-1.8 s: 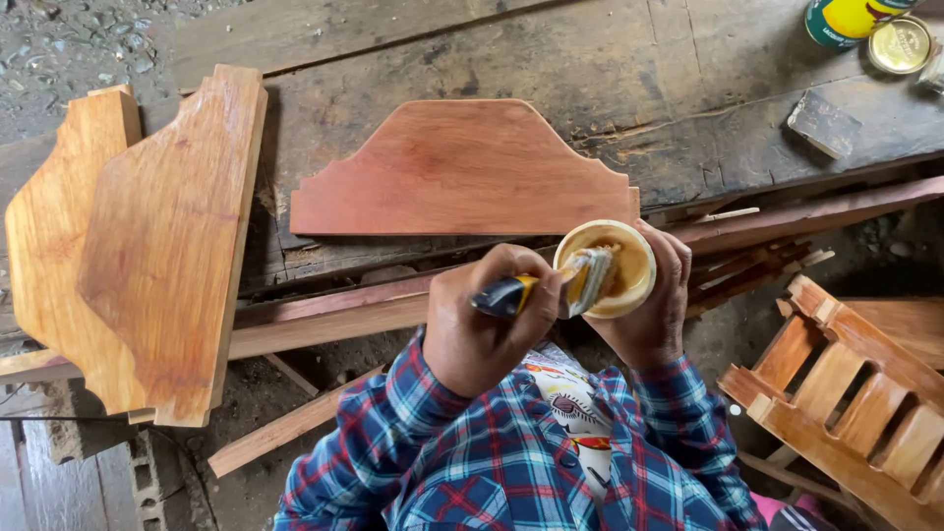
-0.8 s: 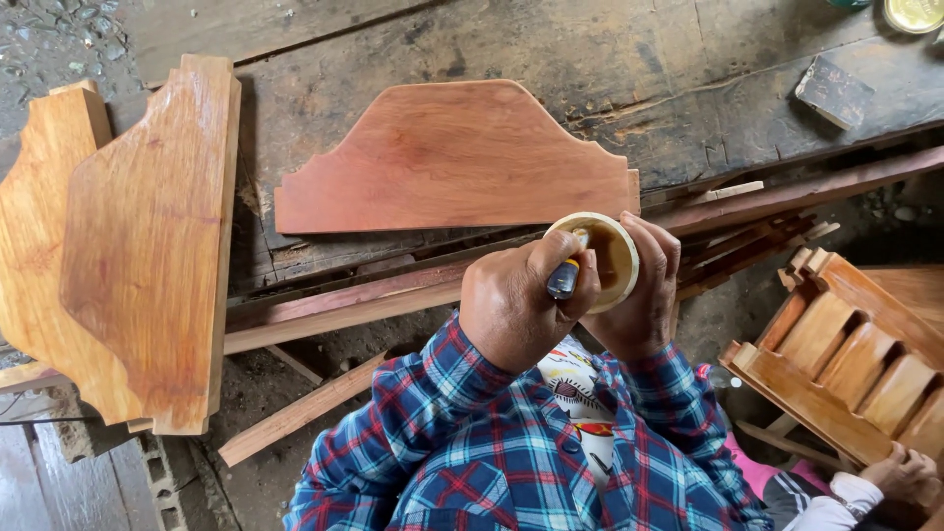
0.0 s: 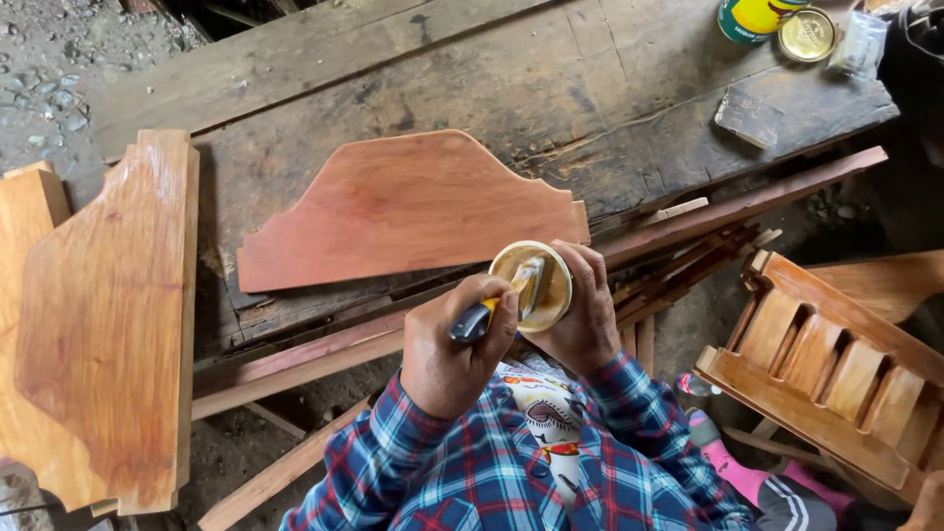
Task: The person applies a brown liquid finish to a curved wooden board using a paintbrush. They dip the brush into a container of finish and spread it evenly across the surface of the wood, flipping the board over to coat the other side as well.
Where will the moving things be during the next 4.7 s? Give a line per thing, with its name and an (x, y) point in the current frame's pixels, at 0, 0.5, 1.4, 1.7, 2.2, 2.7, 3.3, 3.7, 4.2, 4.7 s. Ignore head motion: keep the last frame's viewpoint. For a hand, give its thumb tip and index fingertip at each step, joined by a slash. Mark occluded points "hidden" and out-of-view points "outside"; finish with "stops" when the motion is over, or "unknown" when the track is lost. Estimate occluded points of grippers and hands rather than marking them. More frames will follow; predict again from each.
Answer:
paintbrush with yellow and dark blue handle: (499, 302) (525, 288) (577, 271) (599, 273) (565, 260) (516, 290) (449, 332) (520, 300) (584, 282) (583, 265)
white plastic cup of finish: (531, 286) (548, 278) (580, 266) (545, 243) (582, 266) (560, 263) (510, 283) (540, 282) (584, 277) (612, 245)
left hand: (512, 296)/(517, 293) (517, 272)/(526, 274) (585, 259)/(581, 249) (600, 267)/(592, 248) (589, 253)/(585, 256) (509, 276)/(512, 279) (458, 319)/(457, 319) (530, 285)/(521, 285) (603, 281)/(596, 278) (581, 280)/(573, 273)
right hand: (521, 311)/(555, 247) (534, 312)/(571, 243) (561, 272)/(586, 235) (560, 286)/(583, 239) (564, 288)/(595, 230) (540, 291)/(570, 231) (503, 321)/(515, 247) (534, 311)/(544, 249) (581, 304)/(601, 242) (591, 268)/(641, 209)

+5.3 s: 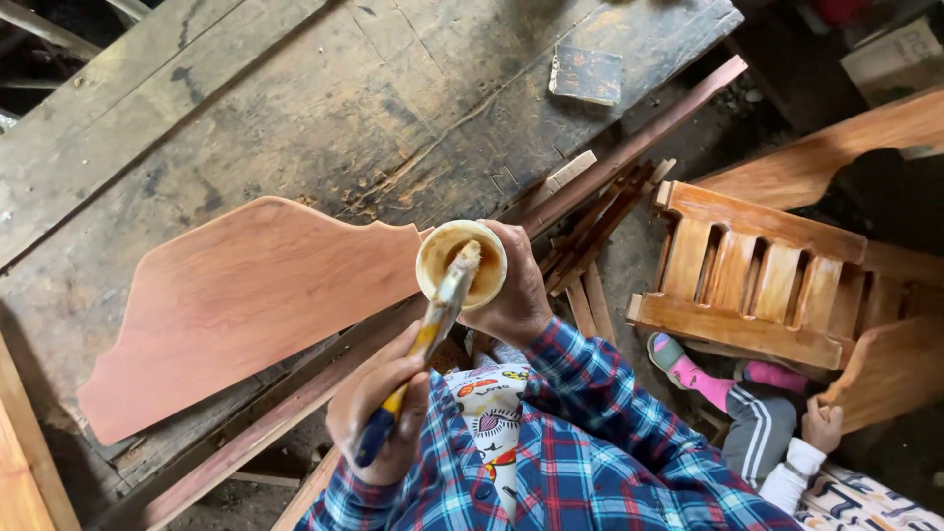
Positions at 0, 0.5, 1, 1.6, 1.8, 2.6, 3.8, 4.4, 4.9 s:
paintbrush with yellow and dark blue handle: (426, 339) (394, 314) (299, 324) (335, 296) (339, 288) (319, 301) (339, 252) (259, 262) (289, 279)
white plastic cup of finish: (462, 265) (453, 256) (471, 155) (480, 118) stops
left hand: (423, 377)/(419, 364) (350, 342)/(359, 342) (264, 353)/(276, 350) (317, 297)/(323, 291) (328, 280)/(337, 286) (318, 288)/(315, 294) (341, 234)/(333, 239) (259, 244)/(252, 251) (287, 264)/(276, 267)
right hand: (443, 296)/(479, 229) (439, 284)/(470, 218) (442, 188)/(482, 121) (454, 161)/(506, 88) (478, 171)/(529, 98) (501, 223)/(498, 204) (502, 223)/(497, 211) (486, 231)/(481, 225) (491, 238)/(484, 228)

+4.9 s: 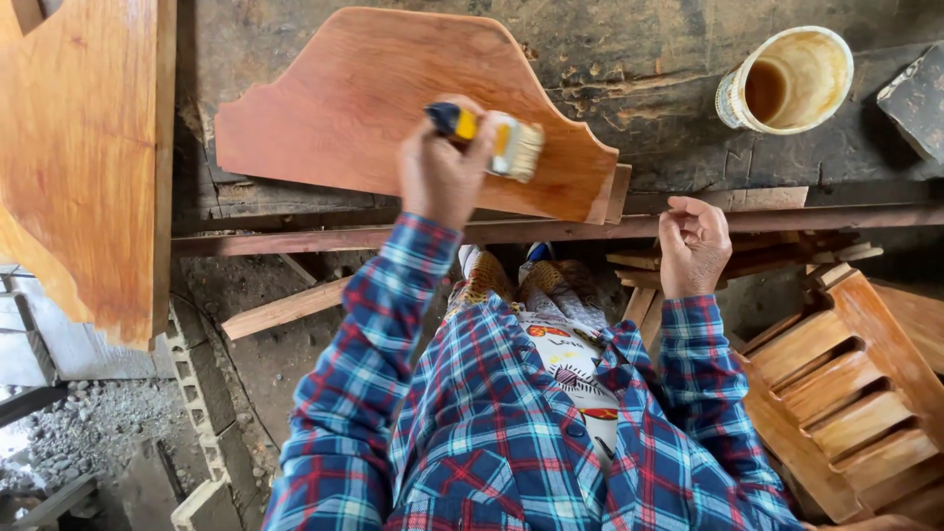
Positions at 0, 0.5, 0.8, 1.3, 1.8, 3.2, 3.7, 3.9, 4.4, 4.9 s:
paintbrush with yellow and dark blue handle: (485, 137) (560, 201) (396, 178) (486, 206) (426, 185) (568, 242) (412, 162) (298, 152) (427, 198) (331, 186)
left hand: (493, 120)/(483, 117) (583, 187)/(571, 191) (401, 165)/(394, 172) (499, 194)/(490, 196) (446, 179)/(439, 177) (593, 229)/(579, 227) (420, 149)/(413, 154) (327, 136)/(318, 145) (436, 192)/(427, 187) (338, 180)/(330, 173)
right hand: (670, 217)/(674, 203) (669, 212)/(675, 199) (660, 210)/(666, 197) (637, 206)/(640, 196) (625, 220)/(631, 206) (660, 226)/(663, 225) (657, 221)/(659, 216) (648, 226)/(650, 219) (627, 226)/(630, 219) (613, 240)/(620, 235)

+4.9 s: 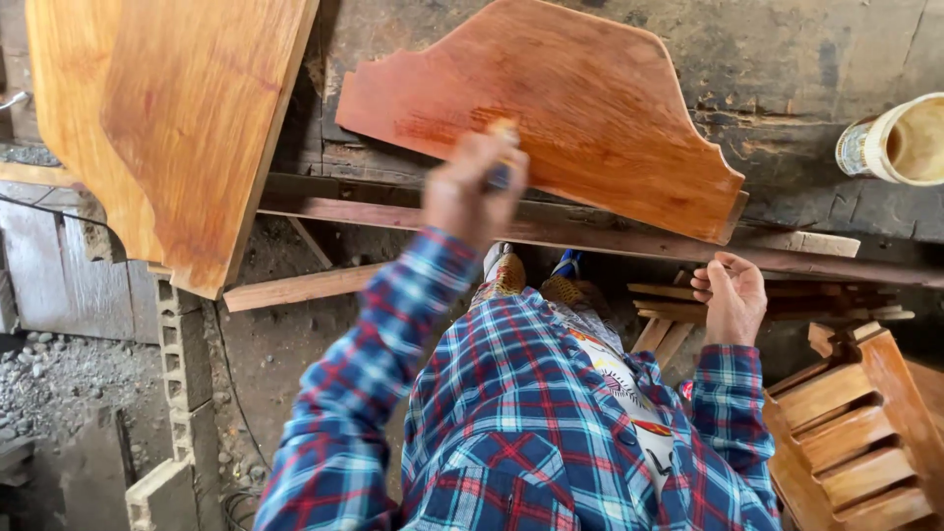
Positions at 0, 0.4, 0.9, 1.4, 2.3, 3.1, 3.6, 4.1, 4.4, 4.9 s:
paintbrush with yellow and dark blue handle: (500, 159) (563, 193) (391, 129) (492, 175) (718, 198) (677, 127) (473, 58) (678, 176) (453, 95) (565, 142)
left hand: (510, 154)/(503, 146) (581, 191)/(574, 182) (411, 128)/(406, 119) (499, 180)/(496, 170) (725, 198)/(734, 183) (693, 114)/(691, 95) (488, 41)/(480, 56) (682, 179)/(685, 167) (460, 91)/(452, 89) (577, 130)/(571, 122)
right hand: (716, 263)/(720, 259) (702, 272)/(709, 264) (681, 270)/(687, 263) (664, 280)/(671, 274) (739, 281)/(740, 278) (764, 272)/(767, 267) (747, 291)/(745, 285) (706, 279)/(706, 274) (687, 285)/(687, 280) (670, 288)/(670, 284)

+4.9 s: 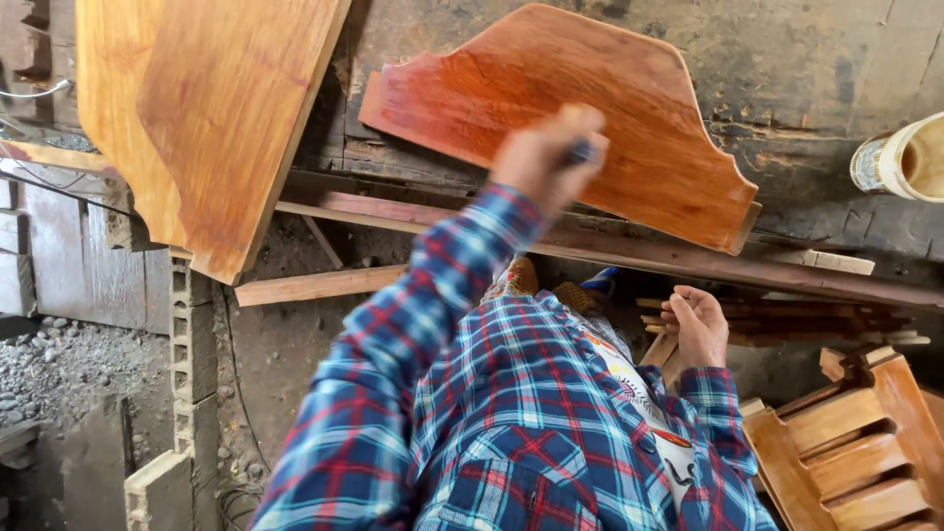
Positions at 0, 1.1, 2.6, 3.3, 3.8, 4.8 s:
paintbrush with yellow and dark blue handle: (578, 142) (526, 172) (339, 130) (346, 141) (548, 202) (632, 112)
left hand: (590, 130)/(585, 122) (531, 201)/(544, 171) (338, 110)/(334, 123) (352, 124)/(355, 131) (571, 201)/(562, 191) (633, 100)/(630, 94)
right hand: (677, 296)/(677, 291) (657, 296)/(656, 292) (657, 306)/(656, 302) (663, 305)/(665, 298) (649, 292)/(653, 285) (676, 299)/(675, 296)

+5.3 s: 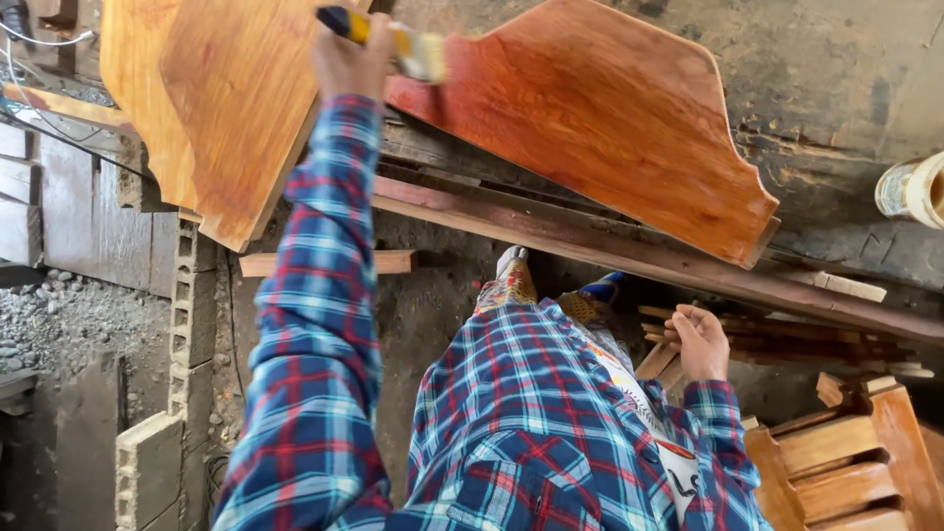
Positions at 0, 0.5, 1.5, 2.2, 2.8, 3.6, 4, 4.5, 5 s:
paintbrush with yellow and dark blue handle: (383, 40) (492, 99) (529, 95) (592, 47) (759, 189) (753, 151) (826, 86) (796, 104) (766, 186)
reddish curved wooden board: (588, 122) (588, 122) (588, 122) (588, 122) (588, 122) (588, 122) (588, 122) (585, 122) (545, 140)
left hand: (383, 19)/(376, 32) (488, 70)/(469, 75) (536, 77)/(509, 87) (600, 34)/(596, 42) (776, 182)/(757, 188) (772, 145)/(759, 142) (850, 75)/(828, 83) (814, 74)/(790, 92) (780, 158)/(761, 170)
right hand: (680, 315)/(678, 312) (672, 308)/(672, 305) (682, 305)/(681, 302) (721, 321)/(719, 318) (735, 323)/(732, 318) (730, 321)/(732, 316) (763, 282)/(746, 274) (743, 260)/(746, 251) (675, 303)/(679, 280)

